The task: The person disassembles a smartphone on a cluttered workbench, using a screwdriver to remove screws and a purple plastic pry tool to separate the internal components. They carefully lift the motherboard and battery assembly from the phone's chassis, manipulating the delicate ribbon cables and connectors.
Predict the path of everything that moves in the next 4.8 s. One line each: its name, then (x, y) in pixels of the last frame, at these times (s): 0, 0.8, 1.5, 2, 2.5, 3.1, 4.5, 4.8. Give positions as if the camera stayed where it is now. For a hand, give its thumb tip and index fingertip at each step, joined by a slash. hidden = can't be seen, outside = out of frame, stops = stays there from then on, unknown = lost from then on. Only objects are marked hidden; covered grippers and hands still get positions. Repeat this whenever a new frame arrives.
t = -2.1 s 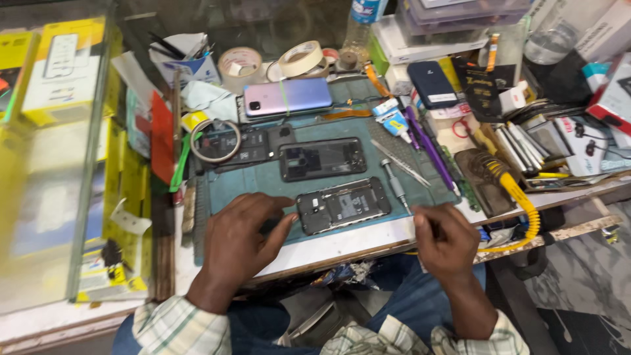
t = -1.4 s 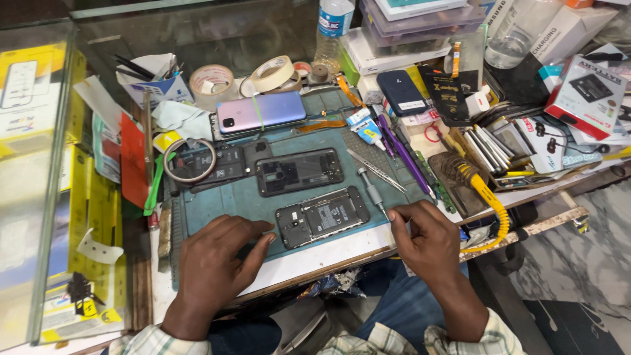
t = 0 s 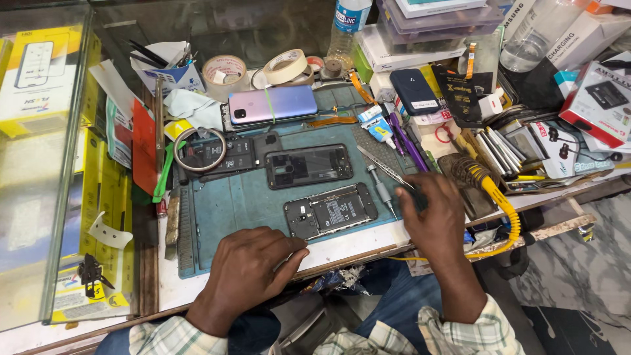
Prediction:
opened smartphone chassis with battery: (330, 212) (330, 212) (330, 212) (330, 212) (330, 212) (330, 210) (309, 214) (309, 213)
thin metal pry tool: hidden hidden hidden hidden (458, 133) (426, 178) (400, 242) (400, 264)
grey precision screwdriver: (383, 190) (393, 172) stops
left hand: (302, 252)/(297, 248) (304, 253)/(299, 248) (300, 248)/(294, 245) (295, 241)/(288, 222) (305, 245)/(292, 200) (306, 244)/(292, 195) (353, 229)/(338, 182) (348, 224)/(340, 188)
right hand: (399, 189)/(408, 177) (415, 180)/(421, 166) (436, 175)/(424, 162) (429, 175)/(435, 155) (452, 162)/(439, 147) (399, 192)/(400, 184) (366, 232)/(375, 229) (364, 232)/(373, 241)

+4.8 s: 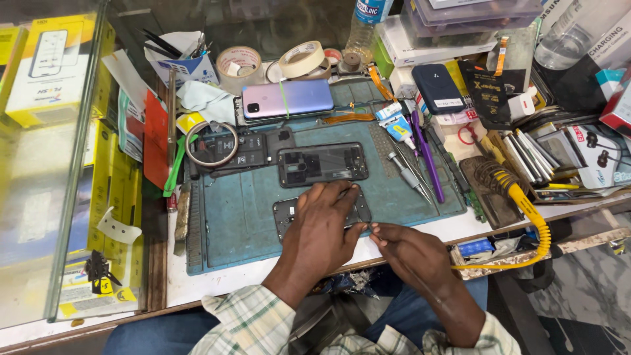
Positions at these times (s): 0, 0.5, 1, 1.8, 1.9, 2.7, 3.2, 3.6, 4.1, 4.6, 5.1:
thin metal pry tool: (414, 273) (411, 278) (414, 249) (437, 244) (435, 246) (422, 244) (433, 245) (432, 242) (420, 245) (432, 245) (360, 270)
narrow black speaker cover: (364, 208) (364, 208) (368, 204) (394, 188) (393, 188) (386, 192) (391, 190) (394, 186) (387, 189) stops
left hand: (361, 227)/(355, 189) (362, 224)/(356, 190) (368, 217)/(356, 179) (357, 242)/(353, 206) (321, 287)/(322, 252) outside/(237, 327) (309, 252)/(308, 224) (314, 242)/(308, 198) (299, 241)/(291, 193) (287, 242)/(279, 195) (286, 253)/(280, 192)
right hand: (377, 236)/(387, 247) (376, 237)/(387, 248) (378, 227)/(379, 200) (407, 204)/(410, 192) (406, 205)/(409, 194) (396, 209)/(398, 198) (405, 202)/(407, 193) (405, 201)/(409, 192) (398, 212)/(399, 202) (410, 203)/(406, 183) (320, 255)/(317, 243)

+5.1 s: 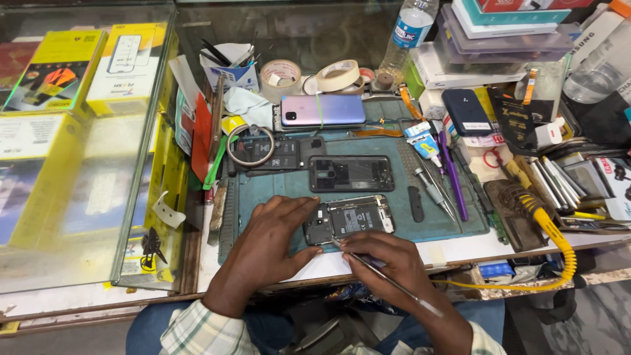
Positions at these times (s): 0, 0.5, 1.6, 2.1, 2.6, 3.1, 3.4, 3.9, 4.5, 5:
thin metal pry tool: (386, 278) (385, 280) (366, 298) (386, 287) (379, 282) (378, 277) (379, 277) (380, 282) (381, 289) (392, 269)
left hand: (316, 255)/(316, 197) (314, 252)/(316, 200) (316, 248)/(318, 201) (317, 248)/(313, 193) (315, 252)/(310, 195) (316, 254)/(304, 185) (317, 254)/(309, 189) (320, 248)/(317, 199) (320, 250)/(320, 200) (318, 252)/(317, 205)
right hand: (348, 260)/(347, 248) (342, 262)/(346, 254) (337, 268)/(333, 257) (347, 262)/(346, 254) (344, 264)/(339, 255) (345, 266)/(344, 258) (346, 265)/(342, 256) (346, 268)/(337, 255) (345, 263)/(337, 254) (357, 240)/(349, 229)

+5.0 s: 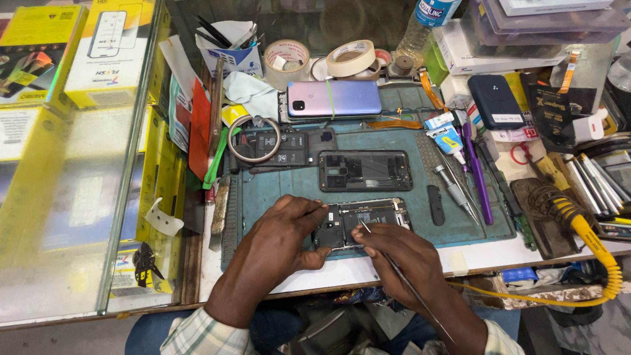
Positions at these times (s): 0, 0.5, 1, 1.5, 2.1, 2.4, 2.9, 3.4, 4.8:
thin metal pry tool: (407, 282) (394, 289) (390, 286) (370, 287) (392, 253) (406, 260) (462, 246) (446, 252) (472, 254)
black motherboard cover plate: (328, 229) (326, 224) (316, 200) (308, 196) (353, 230) (365, 226) (445, 204) hidden hidden
left hand: (325, 259)/(324, 207) (326, 245)/(324, 204) (305, 208)/(312, 197) (294, 201)/(298, 195) (340, 225)/(340, 231) (341, 225)/(344, 222) (334, 229)/(337, 222) (316, 223)/(318, 214) (315, 229)/(319, 205)
right hand: (368, 247)/(359, 235) (356, 248)/(354, 239) (355, 250)/(352, 240) (337, 271)/(332, 253) (351, 261)/(363, 231) (368, 249)/(380, 229) (431, 219)/(455, 202) (419, 218)/(416, 202) (451, 216)/(427, 193)

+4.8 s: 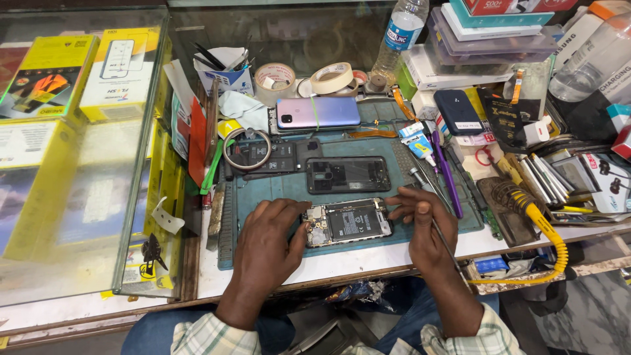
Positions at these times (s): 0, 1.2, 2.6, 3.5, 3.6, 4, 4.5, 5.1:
thin metal pry tool: (443, 240) (424, 237) (416, 237) (409, 234) (406, 234) stops
left hand: (304, 227)/(307, 205) (321, 250)/(308, 201) (321, 252)/(314, 195) (319, 250)/(311, 193) (318, 248)/(308, 190) (303, 228)/(300, 185) (298, 225)/(297, 186) (293, 222)/(297, 186)
right hand: (422, 206)/(402, 191) (409, 199)/(407, 188) (400, 199)/(396, 191) (383, 208)/(386, 194) (380, 210)/(383, 195) stops

